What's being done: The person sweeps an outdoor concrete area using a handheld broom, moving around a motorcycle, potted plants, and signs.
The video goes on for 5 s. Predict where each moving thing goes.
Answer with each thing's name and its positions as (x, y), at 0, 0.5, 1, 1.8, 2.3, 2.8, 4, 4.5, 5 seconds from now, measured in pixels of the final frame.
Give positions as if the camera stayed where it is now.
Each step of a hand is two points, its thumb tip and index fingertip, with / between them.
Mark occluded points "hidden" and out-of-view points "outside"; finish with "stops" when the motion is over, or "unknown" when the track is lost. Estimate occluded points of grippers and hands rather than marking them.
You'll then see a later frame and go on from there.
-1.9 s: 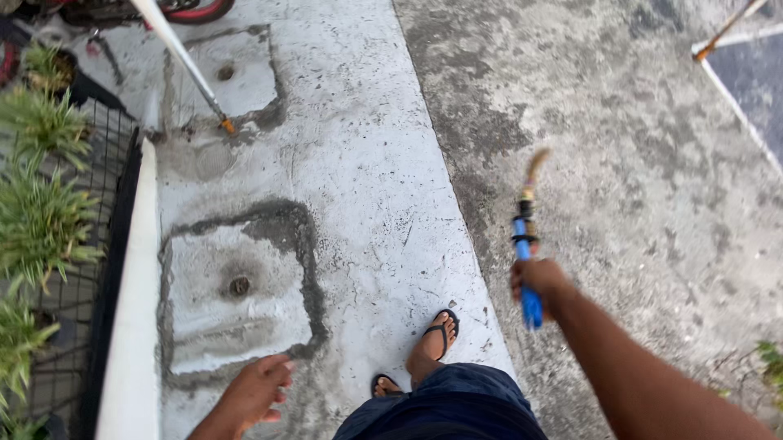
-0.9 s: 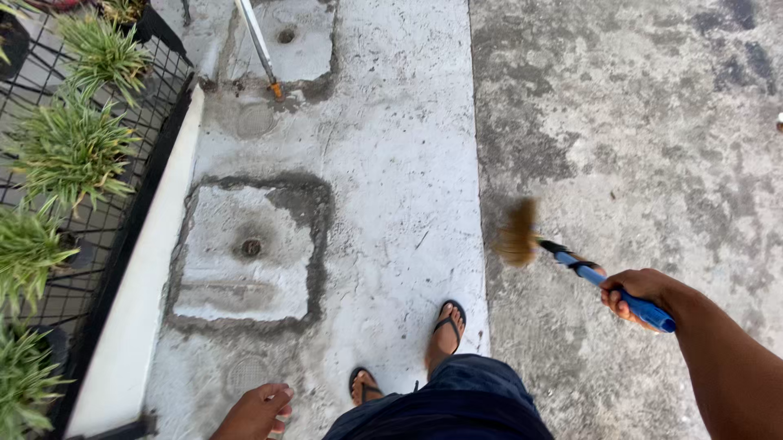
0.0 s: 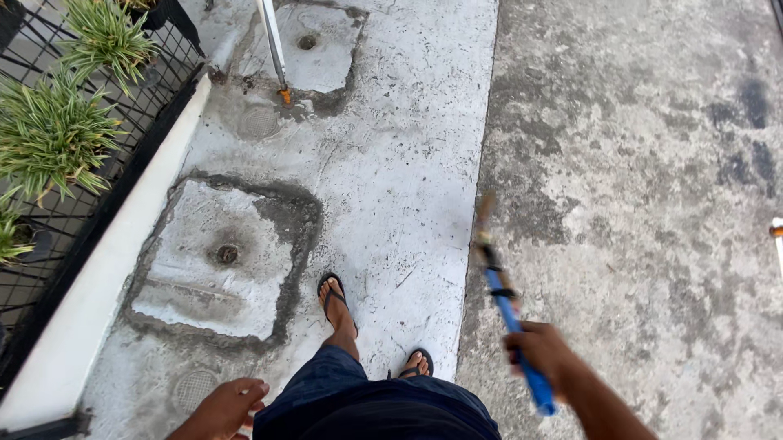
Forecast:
grass broom with blue handle: (497, 284) (283, 207) (432, 140) (492, 90) (289, 25) (364, 37) outside outside outside
left hand: (263, 385)/(262, 391) (193, 259)/(198, 266) (201, 250)/(206, 259) (257, 131)/(259, 146) (246, 125)/(248, 141) (199, 87)/(203, 103) outside/(292, 12) outside outside
right hand: (504, 340)/(502, 344) (316, 223)/(325, 232) (427, 173)/(432, 181) (518, 104)/(516, 111) (322, 49)/(322, 59) (399, 42)/(399, 46) outside outside outside

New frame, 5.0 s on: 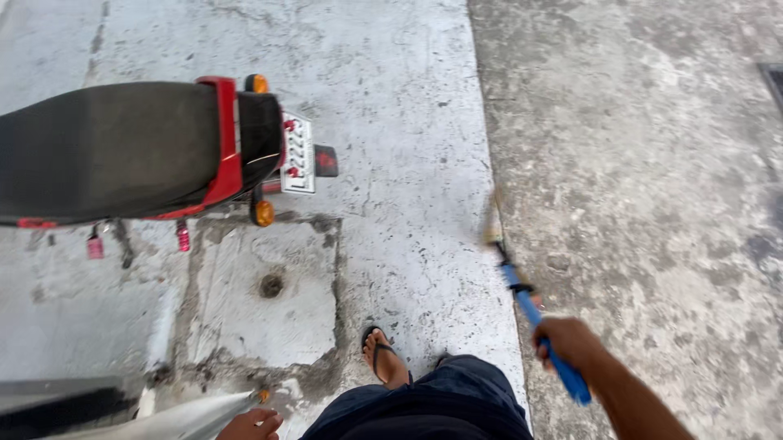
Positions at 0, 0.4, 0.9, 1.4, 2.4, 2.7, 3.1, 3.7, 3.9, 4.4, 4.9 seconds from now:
grass broom with blue handle: (513, 279) (612, 347) (493, 240) (473, 167) (488, 64) (460, 28) (443, 37) outside outside outside outside
left hand: (288, 410)/(283, 414) (325, 342)/(321, 343) (354, 354)/(345, 351) (310, 256)/(306, 263) (330, 194)/(331, 209) (355, 134)/(354, 150) (356, 62)/(353, 80) (316, 19)/(315, 38) outside/(284, 16) (255, 1)/(261, 22) outside
right hand: (539, 333)/(536, 345) (648, 384)/(646, 399) (529, 300)/(520, 299) (514, 181)/(518, 189) (519, 69)/(523, 72) (482, 60)/(484, 62) (481, 43)/(489, 44) outside outside outside outside

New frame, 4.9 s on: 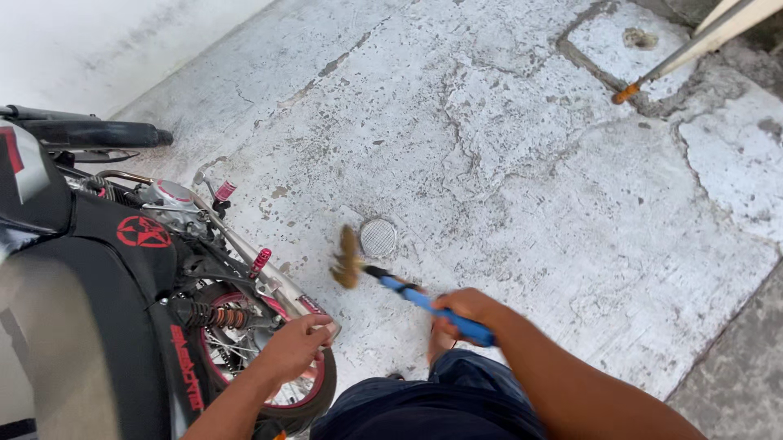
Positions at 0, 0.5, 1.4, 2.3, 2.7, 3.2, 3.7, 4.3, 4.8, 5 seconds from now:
grass broom with blue handle: (393, 284) (524, 212) (410, 86) (354, 6) outside outside outside outside outside outside
left hand: (336, 328)/(331, 322) (331, 274)/(330, 276) (211, 209)/(221, 218) (166, 74)/(178, 92) (149, 59)/(161, 76) (74, 23)/(90, 41) outside/(71, 15) outside/(94, 2) outside outside
right hand: (436, 304)/(440, 316) (541, 260)/(547, 268) (423, 103)/(427, 104) (370, 14)/(371, 19) (210, 13)/(218, 17) outside outside outside outside outside

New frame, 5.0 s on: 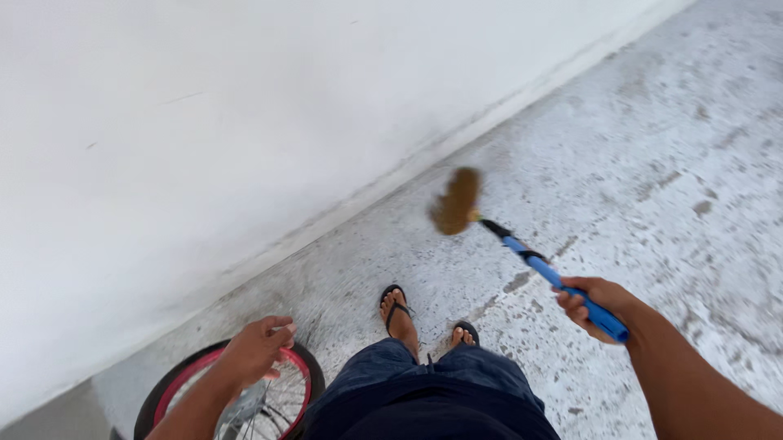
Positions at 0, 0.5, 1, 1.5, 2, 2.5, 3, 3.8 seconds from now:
grass broom with blue handle: (515, 244) (504, 202) (744, 412) (609, 159) (750, 225) (672, 62) outside outside
left hand: (293, 325)/(292, 322) (377, 241)/(370, 240) (424, 229)/(414, 231) (484, 181)/(470, 186) (482, 114)/(467, 124) (601, 44)/(577, 58) (653, 33)/(623, 46) outside/(680, 9)
right hand: (562, 281)/(556, 291) (535, 250)/(533, 262) (735, 431)/(733, 430) (611, 222)/(603, 229) (742, 248)/(738, 255) (675, 98)/(670, 106) outside outside

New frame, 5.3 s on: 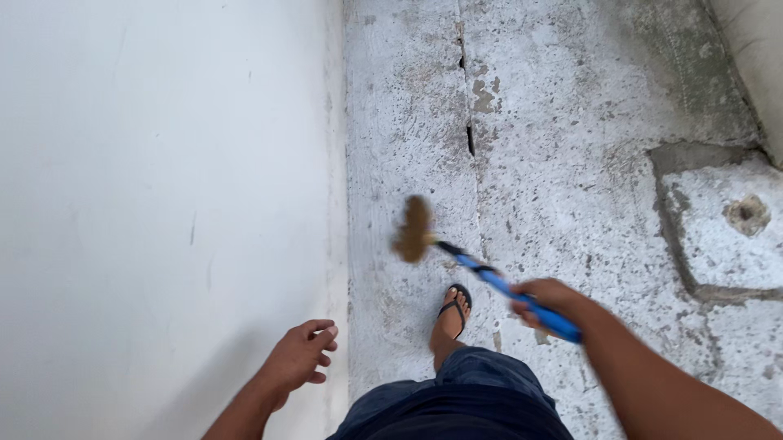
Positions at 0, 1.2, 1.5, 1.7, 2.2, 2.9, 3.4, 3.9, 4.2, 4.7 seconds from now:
grass broom with blue handle: (467, 262) (514, 139) (392, 105) (400, 105) (437, 36) outside outside outside outside outside
left hand: (334, 331)/(333, 331) (333, 144)/(334, 162) (340, 127)/(342, 143) (339, 107)/(343, 124) (331, 96)/(333, 114) outside/(345, 7) outside outside outside outside
right hand: (513, 289)/(522, 304) (509, 182)/(517, 184) (417, 134)/(415, 144) (438, 117)/(437, 128) (447, 68)/(447, 77) outside/(551, 2) outside outside outside outside

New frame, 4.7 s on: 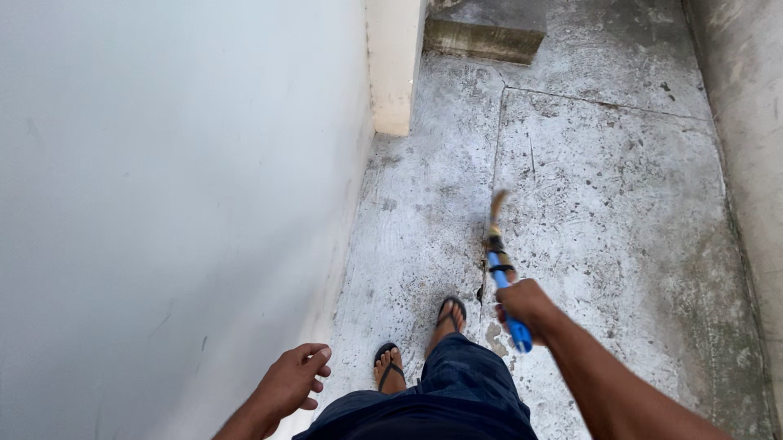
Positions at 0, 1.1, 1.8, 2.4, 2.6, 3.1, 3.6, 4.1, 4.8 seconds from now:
grass broom with blue handle: (497, 260) (461, 114) (574, 130) (505, 62) (567, 77) (491, 15) outside outside (648, 3)
left hand: (328, 347)/(329, 354) (384, 209)/(372, 224) (406, 147)/(395, 162) (437, 36)/(429, 54) (424, 28)/(418, 47) (430, 6)/(420, 25) outside/(450, 8) outside outside
right hand: (498, 298)/(499, 304) (482, 119)/(480, 126) (606, 150)/(606, 157) (530, 85)/(532, 93) (563, 94)/(562, 99) (509, 36)/(510, 41) (551, 5)/(554, 14) outside/(621, 1) (659, 18)/(654, 23)

